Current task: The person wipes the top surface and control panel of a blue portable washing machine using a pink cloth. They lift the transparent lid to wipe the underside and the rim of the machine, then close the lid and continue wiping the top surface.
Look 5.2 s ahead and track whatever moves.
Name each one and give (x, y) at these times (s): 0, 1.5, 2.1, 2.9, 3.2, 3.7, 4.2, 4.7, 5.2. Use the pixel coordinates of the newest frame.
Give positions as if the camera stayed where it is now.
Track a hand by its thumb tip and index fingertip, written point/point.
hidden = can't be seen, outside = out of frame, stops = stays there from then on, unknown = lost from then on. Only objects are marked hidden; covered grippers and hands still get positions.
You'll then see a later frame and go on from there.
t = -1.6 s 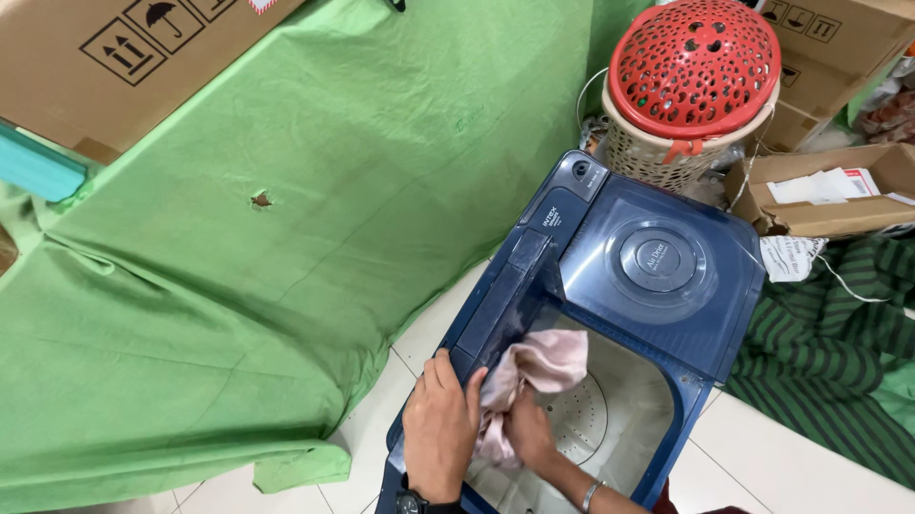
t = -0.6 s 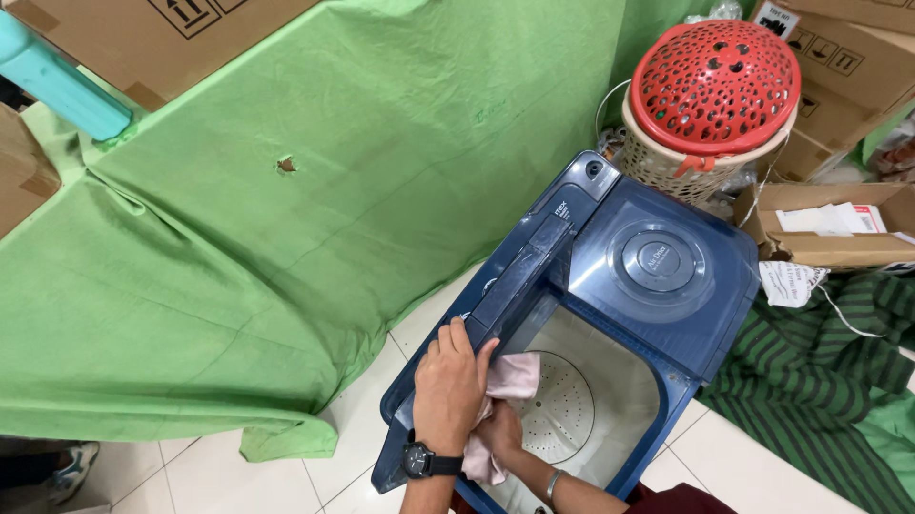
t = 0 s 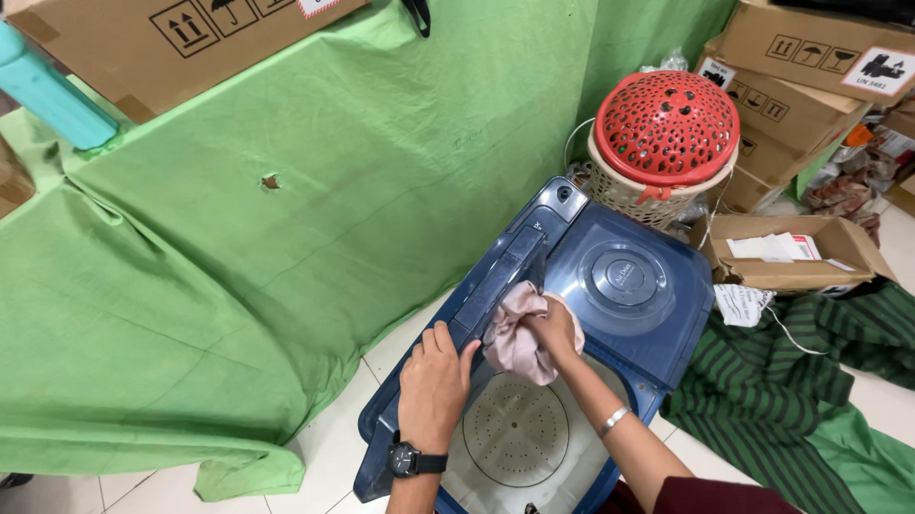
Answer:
pink cloth: (523, 333) (425, 424) (525, 355) (506, 359) (540, 348) (553, 272) (577, 335) (580, 258) (598, 329)
transparent blue washing machine lid: (465, 343) (462, 334) (496, 348) (533, 360) (556, 349) (569, 331) (596, 320) (602, 338) (573, 312)
left hand: (476, 342)/(437, 327) (449, 367)/(434, 309) (496, 369)/(478, 320) (447, 357)/(435, 341) (475, 349)/(464, 338) (491, 352)/(501, 366) (519, 359)/(521, 370) (526, 375)/(535, 382) (510, 354)/(515, 368)
right hand: (520, 318)/(532, 302) (424, 413)/(421, 396) (512, 355)/(526, 325) (492, 411)/(488, 364) (512, 409)/(516, 358) (540, 310)/(539, 271) (579, 391)/(562, 350) (588, 275)/(581, 239) (659, 353)/(623, 314)

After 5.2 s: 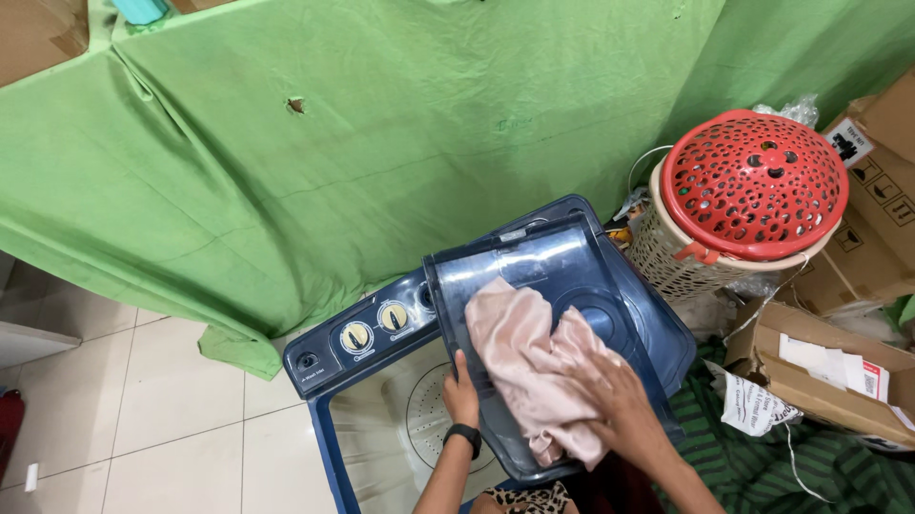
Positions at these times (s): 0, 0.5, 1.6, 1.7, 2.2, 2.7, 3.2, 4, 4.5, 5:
pink cloth: (538, 368) (514, 330) (594, 266) (590, 258) (613, 307) (674, 331) (546, 347) (506, 293) (592, 396) (547, 408)
transparent blue washing machine lid: (543, 340) (557, 331) (548, 333) (548, 334) (546, 333) (551, 337) (551, 336) (554, 334) (552, 329) (560, 332)
left hand: (459, 352)/(467, 367) (470, 345)/(475, 353) (464, 322)/(437, 312) (464, 322)/(437, 313) (464, 317)/(439, 316) (467, 314)/(445, 314) (466, 317)/(443, 313) (468, 303)/(448, 312) (472, 312)/(445, 315) (474, 315)/(451, 320)
right hand: (588, 421)/(566, 366) (487, 369)/(484, 339) (596, 286)/(617, 251) (589, 262)/(607, 231) (631, 342)/(646, 299) (686, 369)/(672, 323) (524, 395)/(502, 348) (490, 333)/(473, 293) (589, 440)/(576, 413) (526, 463)/(517, 421)

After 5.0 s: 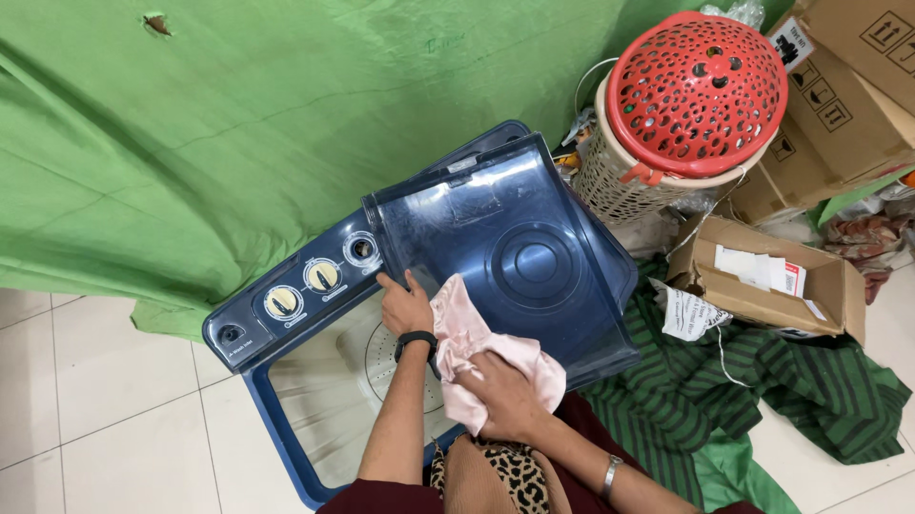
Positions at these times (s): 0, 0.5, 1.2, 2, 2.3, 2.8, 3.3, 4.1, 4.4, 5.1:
pink cloth: (489, 360) (601, 322) (539, 230) (584, 305) (655, 224) (500, 294) (503, 239) (493, 215) (513, 235) (507, 183)
transparent blue washing machine lid: (500, 278) (492, 286) (500, 307) (503, 299) (507, 301) (508, 303) (505, 305) (506, 315) stops
left hand: (408, 272)/(385, 279) (407, 279)/(385, 284) (410, 296)/(382, 292) (412, 302)/(393, 309) (412, 303)/(392, 309) (412, 307)/(392, 313) (411, 306)/(385, 311) (413, 317)/(396, 324) (417, 313)/(398, 318) (417, 311)/(397, 317)
right hand: (471, 416)/(460, 378) (609, 347)/(624, 307) (545, 244)/(538, 204) (646, 326)/(599, 278) (677, 252)/(642, 199) (499, 348)/(462, 272) (497, 236)/(493, 200) (498, 228)/(470, 218) (493, 240)/(495, 201) (492, 185)/(475, 173)

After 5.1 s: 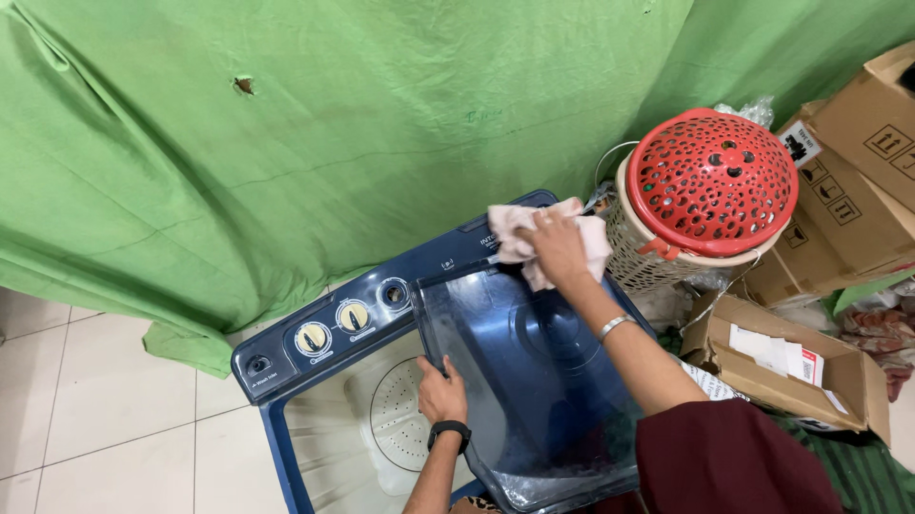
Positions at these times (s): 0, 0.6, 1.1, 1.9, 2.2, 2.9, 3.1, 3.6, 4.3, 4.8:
pink cloth: (546, 243) (648, 388) (629, 353) (594, 291) (637, 371) (574, 251) (563, 253) (468, 304) (597, 391) (484, 399)
transparent blue washing machine lid: (536, 374) (548, 367) (528, 341) (524, 346) (534, 350) (536, 349) (531, 350) (550, 346) (544, 353) (546, 354)
left hand: (446, 357)/(425, 360) (454, 354)/(432, 357) (440, 328)/(415, 327) (437, 338)/(421, 347) (445, 338)/(428, 343) (445, 345)/(424, 346) (443, 349)/(419, 350) (436, 345)/(430, 344) (419, 342)/(439, 339) (418, 341)/(454, 347)
right hand: (532, 243)/(517, 231) (656, 406)/(644, 357) (610, 355)/(634, 310) (586, 297)/(599, 257) (626, 375)/(645, 336) (553, 275)/(556, 236) (542, 280)/(534, 250) (459, 342)/(437, 312) (611, 424)/(586, 409) (482, 436)/(458, 399)

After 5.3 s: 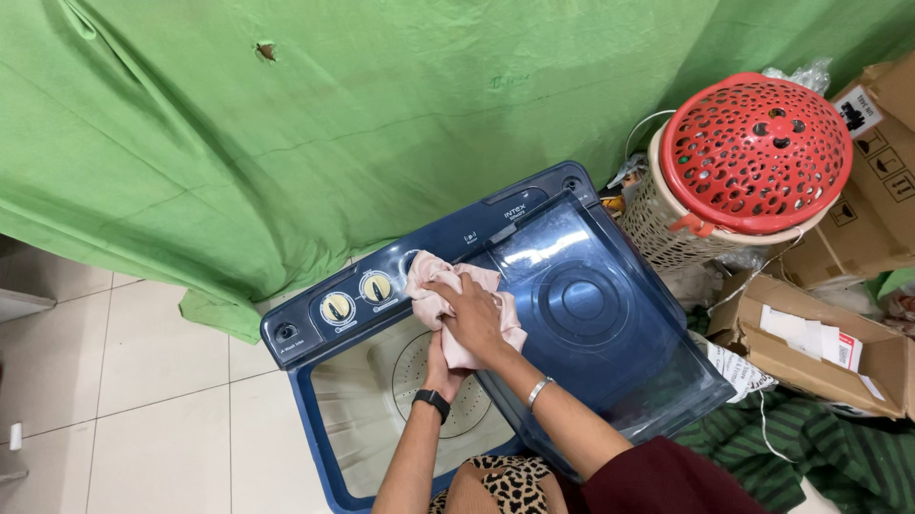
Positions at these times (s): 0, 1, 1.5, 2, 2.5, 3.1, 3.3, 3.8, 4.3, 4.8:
pink cloth: (460, 303) (556, 313) (662, 345) (594, 360) (628, 281) (554, 327) (583, 306) (641, 323) (676, 293) (666, 201)
transparent blue washing machine lid: (575, 336) (587, 337) (501, 309) (490, 287) (489, 279) (503, 256) (508, 253) (542, 332) (543, 298) (524, 260)
left hand: (437, 329)/(461, 324) (477, 338)/(478, 338) (409, 325)/(424, 336) (390, 317)/(402, 325) (393, 320)/(416, 326) (499, 326)/(518, 339) (514, 351)/(536, 366) (435, 301)/(408, 286) (421, 251)/(448, 266) (411, 274)/(384, 218)
right hand: (447, 318)/(426, 287) (541, 328)/(539, 290) (672, 362)/(661, 313) (592, 355)/(632, 346) (625, 268)/(647, 253) (560, 307)/(543, 307) (580, 289)/(586, 282) (634, 322)/(637, 298) (658, 307)/(671, 269) (688, 228)/(701, 186)

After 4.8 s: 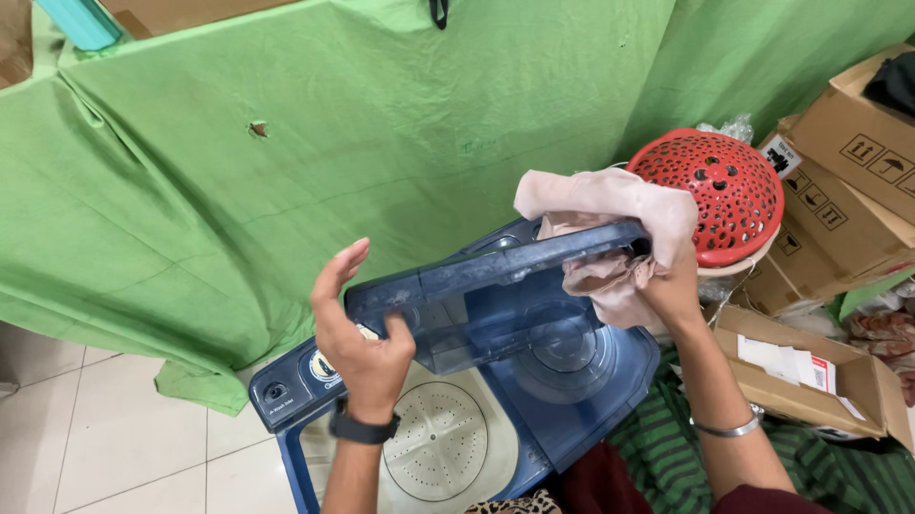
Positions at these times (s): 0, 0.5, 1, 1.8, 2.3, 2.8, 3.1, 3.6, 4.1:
pink cloth: (615, 236) (574, 238) (577, 333) (583, 269) (587, 322) (674, 348) (648, 375) (608, 321) (496, 358)
transparent blue washing machine lid: (493, 293) (489, 310) (473, 324) (478, 309) (488, 337) (551, 364) (507, 371) (505, 376) (510, 390)
left hand: (392, 308)/(366, 259) (477, 308)/(464, 274) (462, 315)/(450, 287) (476, 311)/(466, 293) (489, 326)/(487, 318) (510, 352)/(514, 347) (442, 371)/(391, 338) (382, 405)/(364, 379) (387, 400)/(392, 401)
right hand: (637, 258)/(641, 221) (586, 250)/(597, 219) (576, 322)/(583, 315) (575, 297)/(611, 272) (583, 335)/(604, 308) (659, 386)/(684, 353) (664, 409)/(674, 363) (639, 328)/(609, 275) (488, 445)/(442, 382)

